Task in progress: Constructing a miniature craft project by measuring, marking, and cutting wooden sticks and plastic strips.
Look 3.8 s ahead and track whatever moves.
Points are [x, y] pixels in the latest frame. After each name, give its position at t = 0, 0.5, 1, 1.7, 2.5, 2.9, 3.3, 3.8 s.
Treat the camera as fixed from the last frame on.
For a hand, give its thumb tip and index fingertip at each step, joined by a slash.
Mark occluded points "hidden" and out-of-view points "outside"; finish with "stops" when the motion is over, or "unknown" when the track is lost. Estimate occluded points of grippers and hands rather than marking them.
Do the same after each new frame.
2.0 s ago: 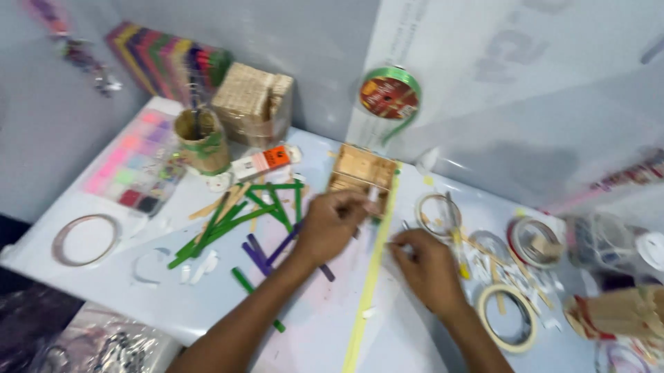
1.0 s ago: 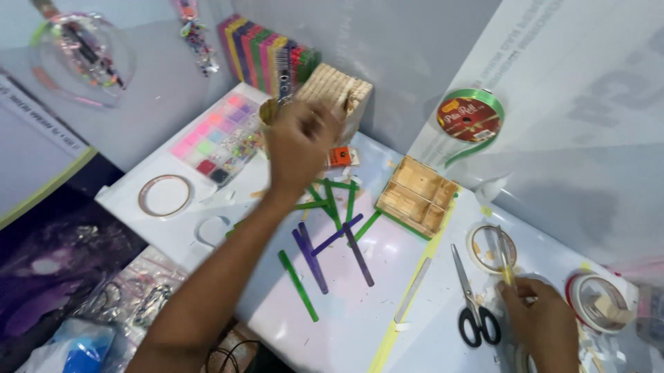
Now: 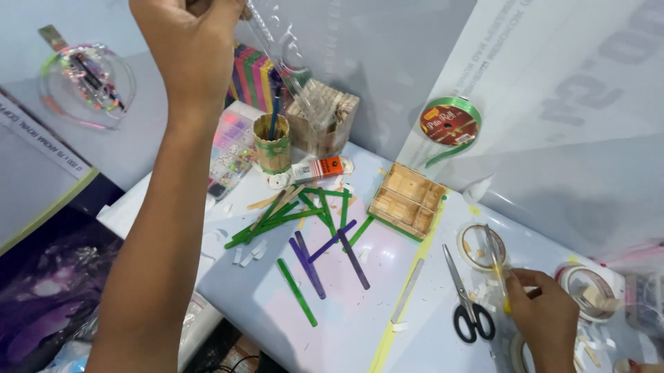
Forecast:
clear plastic stencil ruler: [282, 64] [365, 152] [401, 204] [394, 207] [444, 241] [439, 272] [470, 281] [435, 293]
left hand: outside/[220, 4] [345, 111]/[340, 129] [365, 166]/[362, 177] [351, 174]/[349, 181] [406, 214]/[402, 207] [422, 254]/[426, 230] [403, 295]/[410, 277] [392, 293]/[403, 287]
right hand: [511, 275]/[511, 279] [500, 252]/[482, 246] [493, 248]/[481, 237] [486, 242]/[473, 242] [512, 281]/[505, 281] [451, 309]/[433, 296] [479, 305]/[466, 292] [431, 310]/[447, 278]

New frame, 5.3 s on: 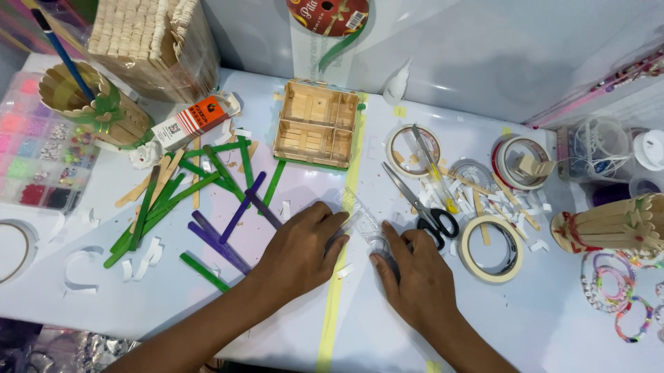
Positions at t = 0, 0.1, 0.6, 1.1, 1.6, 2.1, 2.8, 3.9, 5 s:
blue pencil: [64, 57] [64, 57] [64, 57] [64, 57] [64, 57] [64, 57] [64, 57] [26, 26] [457, 206]
translucent plastic strip: [342, 230] [343, 230] [346, 229] [349, 222] [353, 222] hidden hidden hidden hidden
left hand: [342, 238]/[347, 217] [340, 235]/[347, 223] [341, 235]/[350, 222] [342, 227]/[346, 219] [359, 225]/[357, 213] [361, 226]/[358, 214] [354, 228]/[350, 215] [352, 261]/[352, 251] [362, 228]/[361, 211]
right hand: [376, 257]/[387, 224] [376, 258]/[387, 224] [378, 256]/[389, 222] [378, 256]/[390, 222] [377, 256]/[389, 222] [378, 257]/[391, 222] [337, 177]/[332, 162] [38, 43]/[57, 61] [451, 200]/[435, 201]

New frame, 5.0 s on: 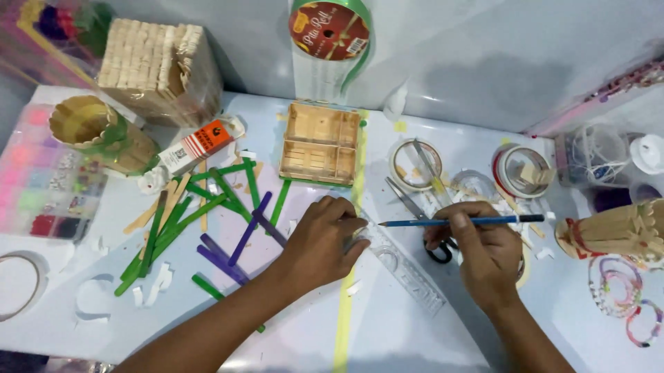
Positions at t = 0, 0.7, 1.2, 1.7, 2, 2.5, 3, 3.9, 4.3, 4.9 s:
blue pencil: [462, 221] [425, 251] [420, 249] [416, 246] [414, 221] [392, 204] [400, 235] [394, 229] [403, 213] [428, 231]
right hand: [455, 215]/[439, 216] [399, 243]/[396, 238] [394, 244]/[393, 235] [389, 244]/[387, 235] [391, 221]/[389, 229] [372, 206]/[377, 215] [375, 230]/[373, 236] [373, 227]/[373, 230] [380, 218]/[380, 226] [401, 231]/[394, 232]

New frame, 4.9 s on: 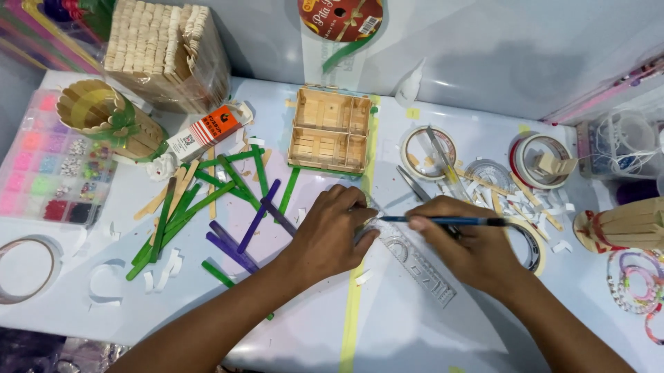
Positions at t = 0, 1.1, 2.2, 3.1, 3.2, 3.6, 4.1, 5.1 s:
clear plastic stencil ruler: [409, 257] [403, 231] [396, 247] [393, 247] [393, 247] [393, 248] [393, 250] [402, 264]
blue pencil: [443, 221] [438, 239] [429, 247] [428, 247] [428, 247] [428, 247] [427, 246] [466, 237]
left hand: [372, 231]/[373, 216] [357, 246]/[353, 233] [357, 246]/[364, 216] [357, 246]/[363, 216] [357, 245]/[363, 217] [362, 245]/[362, 219] [362, 224]/[376, 216] [361, 227]/[369, 220]
right hand: [415, 220]/[407, 222] [403, 250]/[415, 228] [389, 264]/[404, 243] [388, 265]/[403, 244] [389, 266]/[403, 244] [390, 266]/[403, 244] [389, 266]/[402, 244] [432, 218]/[427, 197]

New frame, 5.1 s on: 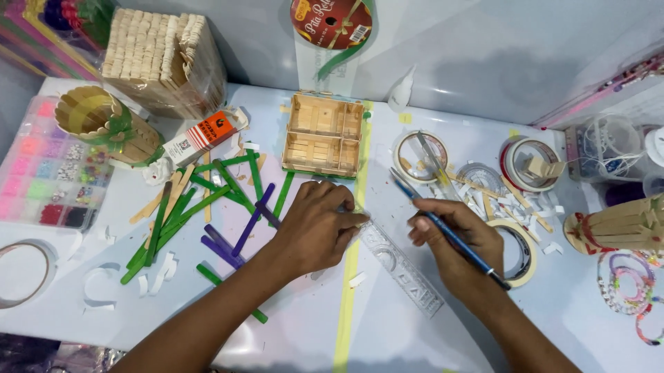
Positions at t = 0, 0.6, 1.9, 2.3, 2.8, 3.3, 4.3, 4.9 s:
blue pencil: [454, 238] [434, 234] [407, 229] [389, 204] [388, 252] [406, 212] [401, 205] [403, 212]
right hand: [421, 220]/[417, 199] [403, 222]/[399, 223] [380, 224]/[381, 232] [368, 211]/[377, 219] [363, 248]/[367, 243] [378, 221]/[380, 236] [378, 216]/[388, 236] [374, 218]/[376, 227]

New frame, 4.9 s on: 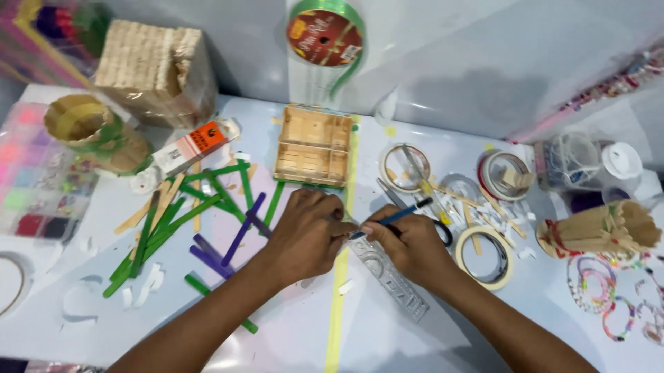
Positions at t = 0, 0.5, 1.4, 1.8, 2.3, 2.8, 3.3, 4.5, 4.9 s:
clear plastic stencil ruler: [383, 273] [383, 273] [383, 273] [379, 259] [387, 230] [390, 243] [399, 234] [395, 241] [385, 252]
blue pencil: [391, 219] [374, 240] [414, 222] [385, 249] [414, 233] [398, 243] [416, 230] [404, 240] [395, 248]
translucent plastic strip: hidden hidden hidden hidden [346, 247] [353, 239] [361, 234] stops
left hand: [344, 242]/[350, 234] [342, 242]/[354, 232] [344, 239]/[353, 232] [347, 234]/[359, 225] [326, 259]/[336, 249] [338, 257]/[347, 251] [349, 249]/[356, 238] stops
right hand: [364, 225]/[366, 234] [360, 238]/[364, 244] [385, 225]/[384, 233] [373, 278]/[392, 249] [391, 262]/[411, 251] [386, 266]/[407, 249] [392, 250]/[415, 236] [383, 262]/[411, 246] [378, 273]/[402, 256]

